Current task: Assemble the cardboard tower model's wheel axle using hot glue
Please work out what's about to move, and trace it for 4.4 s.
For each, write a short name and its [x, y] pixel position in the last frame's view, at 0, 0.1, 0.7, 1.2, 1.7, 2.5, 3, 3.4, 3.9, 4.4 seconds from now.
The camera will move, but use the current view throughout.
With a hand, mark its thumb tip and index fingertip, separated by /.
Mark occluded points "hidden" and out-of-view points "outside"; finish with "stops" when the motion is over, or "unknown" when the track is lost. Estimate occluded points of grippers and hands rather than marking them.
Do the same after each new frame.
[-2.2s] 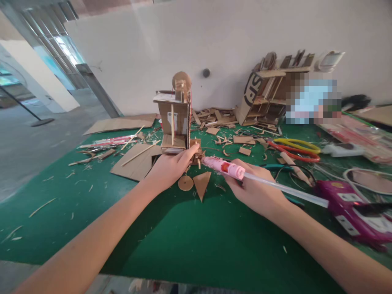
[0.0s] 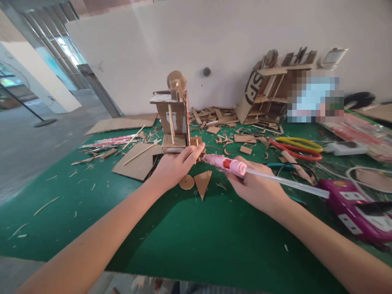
pink hot glue gun: [227, 165] [227, 164] [226, 164] [225, 163] [228, 164] [225, 163] [236, 158] [247, 151] [233, 160] [224, 162]
left hand: [190, 161]/[202, 144] [190, 159]/[202, 143] [190, 160]/[201, 141] [187, 158]/[200, 141] [185, 158]/[199, 140] [187, 159]/[200, 140] [191, 159]/[197, 141] [178, 154]/[174, 163] [170, 154]/[175, 135] [184, 162]/[185, 144]
right hand: [230, 170]/[235, 175] [230, 170]/[234, 174] [229, 170]/[234, 174] [228, 169]/[233, 173] [230, 169]/[236, 173] [227, 169]/[233, 172] [233, 166]/[235, 167] [240, 161]/[262, 176] [228, 167]/[232, 174] [223, 169]/[220, 169]

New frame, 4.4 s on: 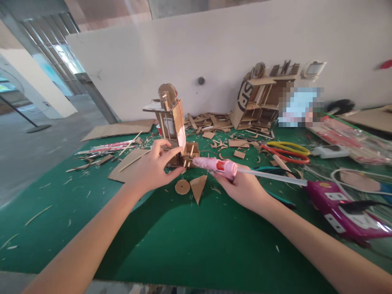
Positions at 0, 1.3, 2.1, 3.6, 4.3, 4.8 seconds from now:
left hand: [180, 167]/[181, 150] [184, 167]/[186, 157] [186, 166]/[184, 156] [190, 167]/[185, 156] [191, 167]/[187, 155] [191, 166]/[188, 158]

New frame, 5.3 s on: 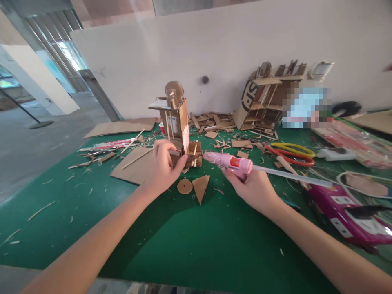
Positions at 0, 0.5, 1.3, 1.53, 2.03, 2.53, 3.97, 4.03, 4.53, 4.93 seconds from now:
cardboard tower model: [176, 127] [180, 126] [184, 129] stops
pink hot glue gun: [230, 163] [242, 154] [244, 151] [246, 149] [235, 149] hidden [237, 158] [237, 158] [237, 157] [235, 155]
left hand: [183, 157]/[176, 152] [189, 138]/[175, 123] [182, 135]/[181, 119] [180, 133]/[180, 125] [180, 134]/[179, 127] [179, 134]/[179, 126] [193, 156]/[192, 160] [193, 157]/[192, 160] [190, 156]/[194, 157] [189, 156]/[194, 158]
right hand: [226, 171]/[230, 175] [234, 164]/[251, 179] [236, 161]/[242, 173] [236, 159]/[235, 168] [229, 158]/[227, 163] unknown

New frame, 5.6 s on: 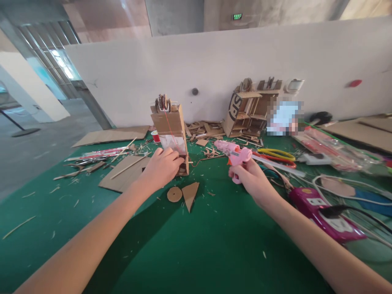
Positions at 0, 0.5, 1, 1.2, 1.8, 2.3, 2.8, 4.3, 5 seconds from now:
pink hot glue gun: [235, 153] [240, 153] [241, 153] [241, 154] [243, 154] [242, 155] [241, 156] [220, 144] [218, 141]
right hand: [229, 166]/[233, 167] [239, 152]/[242, 167] [236, 153]/[246, 168] [236, 155]/[245, 170] [238, 159]/[245, 173] [236, 159]/[244, 170] [234, 161]/[243, 171] [215, 158]/[218, 154] [214, 151]/[216, 151]

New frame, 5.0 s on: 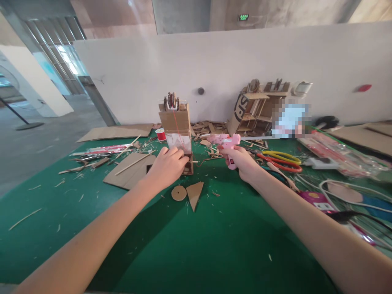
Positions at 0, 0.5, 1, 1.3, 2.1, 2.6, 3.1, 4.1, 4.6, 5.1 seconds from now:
cardboard tower model: [176, 135] [176, 135] [176, 134] [177, 134] [177, 136] [178, 135] [178, 135] [180, 139] [179, 138] [183, 140]
pink hot glue gun: [225, 141] [213, 146] stops
left hand: [183, 163]/[184, 163] [182, 162]/[183, 164] [184, 161]/[186, 159] [183, 163]/[184, 164] [182, 165]/[183, 164] [167, 154]/[168, 145] [173, 149]/[173, 139] [177, 151]/[175, 142] [177, 151]/[175, 143] [169, 163]/[172, 149]
right hand: [219, 151]/[221, 152] [211, 154]/[214, 151] [210, 150]/[216, 148] [216, 158]/[222, 156] [203, 163]/[199, 159] [205, 164]/[201, 162] [201, 162]/[199, 160] [198, 165]/[197, 171] [199, 166]/[196, 164] [196, 167]/[195, 169]

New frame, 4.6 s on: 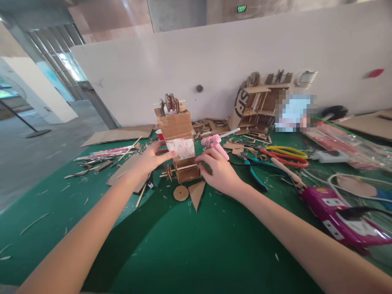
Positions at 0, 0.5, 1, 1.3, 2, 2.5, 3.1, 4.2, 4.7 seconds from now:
left hand: [177, 151]/[175, 143] [170, 163]/[172, 149] [166, 176]/[163, 180] [151, 160]/[145, 167] [169, 177]/[162, 177] [165, 174]/[160, 179] unknown
right hand: [201, 165]/[197, 163] [197, 166]/[196, 168] [198, 166]/[198, 169] [197, 166]/[197, 168] [198, 166]/[198, 169] [198, 166]/[198, 169] [198, 166]/[198, 169] [196, 168]/[196, 167] [183, 167]/[182, 169]

